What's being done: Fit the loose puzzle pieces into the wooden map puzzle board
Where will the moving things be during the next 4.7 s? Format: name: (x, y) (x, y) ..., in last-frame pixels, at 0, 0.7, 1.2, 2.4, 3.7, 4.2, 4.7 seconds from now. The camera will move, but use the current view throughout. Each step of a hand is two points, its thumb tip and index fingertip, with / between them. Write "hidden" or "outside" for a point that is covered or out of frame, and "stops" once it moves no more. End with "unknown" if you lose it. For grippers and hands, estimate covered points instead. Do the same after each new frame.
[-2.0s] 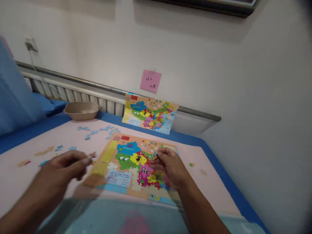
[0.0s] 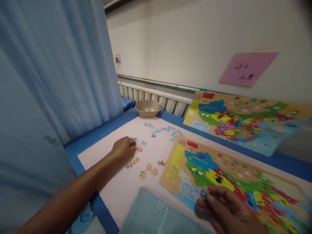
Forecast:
blue and tan puzzle piece: (204, 192) (174, 169) (171, 171) stops
orange-yellow puzzle piece: hidden (169, 170) (166, 172) stops
left hand: (132, 146)/(135, 147) (168, 167)/(168, 165) (167, 170)/(167, 168) (166, 170)/(165, 169) (167, 167)/(165, 163) (166, 166)/(163, 163) (167, 166)/(166, 161)
right hand: (200, 190)/(204, 190) (176, 172)/(176, 168) (174, 171)/(172, 167) (173, 172)/(170, 168) (171, 178)/(163, 164) (170, 174)/(170, 168) (172, 172)/(172, 168)

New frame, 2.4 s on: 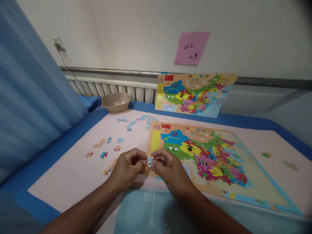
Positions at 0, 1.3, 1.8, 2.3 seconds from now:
left hand: (146, 161)/(146, 160) (147, 158)/(145, 155) (146, 157)/(143, 156) (146, 158)/(145, 153)
right hand: (154, 161)/(151, 158) (153, 167)/(143, 156) (151, 164)/(150, 158) (152, 161)/(152, 157)

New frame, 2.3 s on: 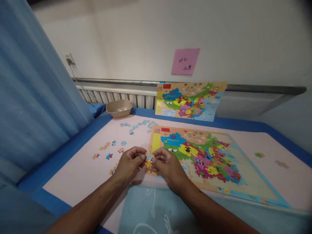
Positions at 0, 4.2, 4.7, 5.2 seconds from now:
blue and tan puzzle piece: (151, 159) hidden hidden (229, 167)

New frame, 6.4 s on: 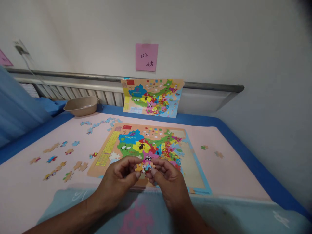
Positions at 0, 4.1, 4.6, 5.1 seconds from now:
orange-yellow puzzle piece: (139, 168) (69, 163) stops
left hand: (141, 173)/(142, 163) (42, 151)/(50, 150) (36, 163)/(45, 163) (38, 179)/(39, 179)

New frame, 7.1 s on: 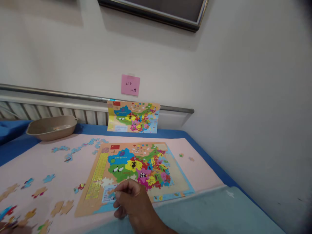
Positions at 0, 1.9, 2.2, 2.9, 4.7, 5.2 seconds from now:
blue and tan puzzle piece: (113, 194) (145, 165) (147, 163) hidden hidden (129, 175)
tan puzzle piece with dark multicolored markings: hidden hidden hidden (24, 219) outside outside
right hand: (115, 193)/(117, 192) (145, 165)/(142, 157) (146, 166)/(143, 155) (141, 164)/(144, 155) unknown

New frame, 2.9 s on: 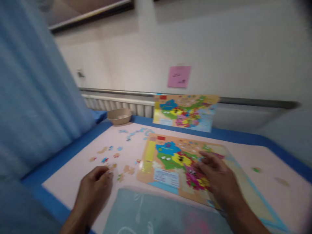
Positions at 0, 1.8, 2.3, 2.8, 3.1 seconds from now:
tan puzzle piece with dark multicolored markings: (110, 170) (98, 180) (97, 182) (103, 177) (108, 175)
left hand: (108, 173)/(107, 172) (93, 160)/(97, 161) (93, 182)/(98, 180) (101, 177)/(98, 177) (105, 176)/(102, 173)

